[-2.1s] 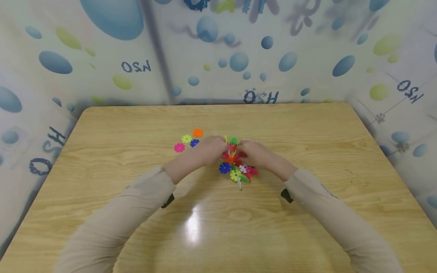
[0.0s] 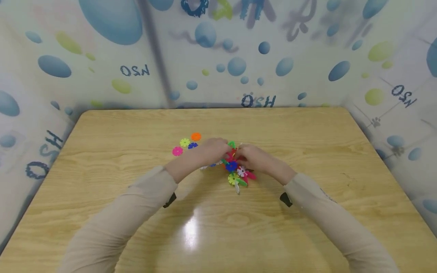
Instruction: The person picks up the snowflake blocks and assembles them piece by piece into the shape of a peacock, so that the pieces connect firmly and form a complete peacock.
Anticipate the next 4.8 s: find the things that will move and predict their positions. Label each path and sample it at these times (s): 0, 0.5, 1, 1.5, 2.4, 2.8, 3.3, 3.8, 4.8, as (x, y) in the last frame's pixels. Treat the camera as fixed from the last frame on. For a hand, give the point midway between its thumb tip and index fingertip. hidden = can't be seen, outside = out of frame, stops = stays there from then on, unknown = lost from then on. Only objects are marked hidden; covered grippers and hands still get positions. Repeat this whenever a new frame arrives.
dark blue and green snowflake block pair: (231, 165) (219, 171) (219, 172) (219, 172) (227, 170) (221, 173) (222, 174) (223, 172) (228, 169)
left hand: (224, 159) (216, 161) (218, 161) (218, 162) (219, 161) (217, 164) (216, 166) (218, 162) (222, 159)

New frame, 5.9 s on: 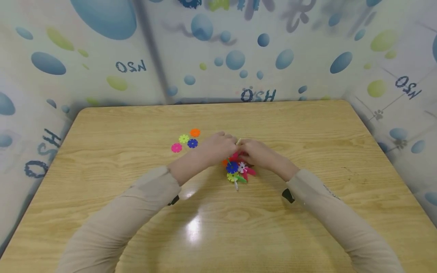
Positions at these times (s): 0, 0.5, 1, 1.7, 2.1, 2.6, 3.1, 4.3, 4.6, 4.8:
large multicolored snowflake block assembly: (238, 163) (235, 162) (237, 162) (238, 173) (227, 166) stops
white, blue and pink snowflake block chain: hidden hidden hidden (221, 149) (211, 142) (196, 139) (209, 146) stops
dark blue and green snowflake block pair: (232, 166) (220, 167) (212, 171) (217, 168) (223, 160) (203, 160) (211, 167) (211, 165) (215, 167) (216, 167)
left hand: (229, 150) (218, 156) (214, 158) (214, 154) (208, 149) (201, 147) (210, 154) (210, 152) (213, 152) (214, 152)
right hand: (233, 156) (233, 158) (233, 158) (219, 159) (222, 154) (229, 154) (220, 155) (221, 152) (224, 153) (226, 153)

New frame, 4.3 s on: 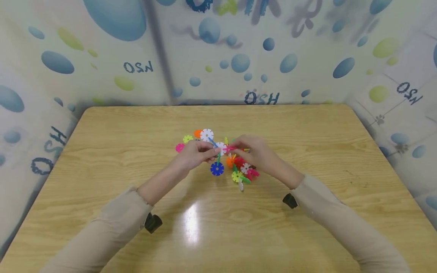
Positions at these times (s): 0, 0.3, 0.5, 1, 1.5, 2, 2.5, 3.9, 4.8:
white, blue and pink snowflake block chain: (215, 144) (217, 145) (217, 145) (216, 144) (215, 146) (205, 144) (201, 147) (211, 142) (213, 153)
dark blue and green snowflake block pair: (218, 165) (222, 167) (223, 166) (227, 197) (227, 197) (227, 205) (227, 190) (226, 148) (218, 168)
left hand: (216, 152) (219, 152) (219, 152) (218, 151) (213, 152) (206, 150) (205, 149) (216, 145) (212, 161)
right hand: (227, 152) (230, 153) (231, 153) (228, 152) (224, 163) (217, 196) (220, 193) (222, 146) (225, 158)

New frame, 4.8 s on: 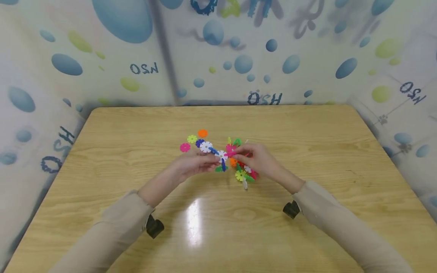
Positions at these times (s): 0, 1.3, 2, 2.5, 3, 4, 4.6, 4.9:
white, blue and pink snowflake block chain: (216, 152) (192, 126) (214, 142) (215, 143) (216, 142) (215, 143) (208, 145) (188, 138)
dark blue and green snowflake block pair: (222, 167) (222, 164) (221, 157) (222, 162) (226, 160) (225, 159) (205, 167) (205, 167)
left hand: (215, 160) (199, 132) (216, 148) (217, 150) (219, 149) (220, 148) (211, 147) (193, 142)
right hand: (228, 157) (226, 161) (223, 152) (224, 153) (225, 151) (225, 150) (223, 157) (207, 167)

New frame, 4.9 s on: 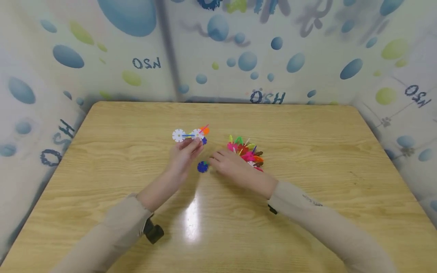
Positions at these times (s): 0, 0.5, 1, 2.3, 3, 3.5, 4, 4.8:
white, blue and pink snowflake block chain: (190, 135) (184, 136) (209, 136) (221, 130) (220, 137) (214, 150) (214, 149) (212, 153)
dark blue and green snowflake block pair: (203, 167) (199, 164) (225, 152) (242, 144) (244, 150) (239, 157) (237, 152) (237, 161)
left hand: (195, 140) (189, 141) (212, 141) (224, 134) (221, 136) (218, 146) (218, 145) (215, 150)
right hand: (208, 165) (199, 166) (221, 148) (235, 143) (231, 149) (229, 156) stops

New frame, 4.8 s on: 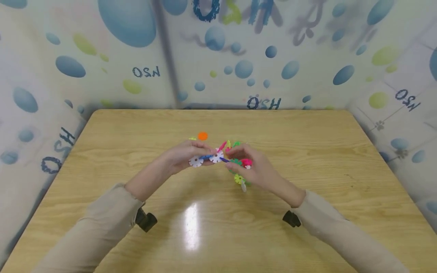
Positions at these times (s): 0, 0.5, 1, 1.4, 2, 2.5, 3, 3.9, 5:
large multicolored snowflake block assembly: (241, 166) (241, 166) (241, 166) (241, 166) (241, 166) (247, 162) (246, 160) (242, 154) (248, 146)
white, blue and pink snowflake block chain: (210, 157) (212, 160) (222, 148) (228, 139) (212, 149) (222, 152) (221, 152) (218, 150) (213, 146)
dark blue and green snowflake block pair: (230, 162) (225, 176) (234, 168) (235, 159) (218, 168) (225, 170) (226, 171) (225, 169) (219, 167)
left hand: (213, 154) (214, 160) (220, 138) (223, 148) (217, 151) (226, 156) (226, 156) (222, 152) (219, 148)
right hand: (224, 158) (233, 149) (231, 148) (235, 140) (240, 140) (254, 148) (245, 146) (239, 149) (243, 144)

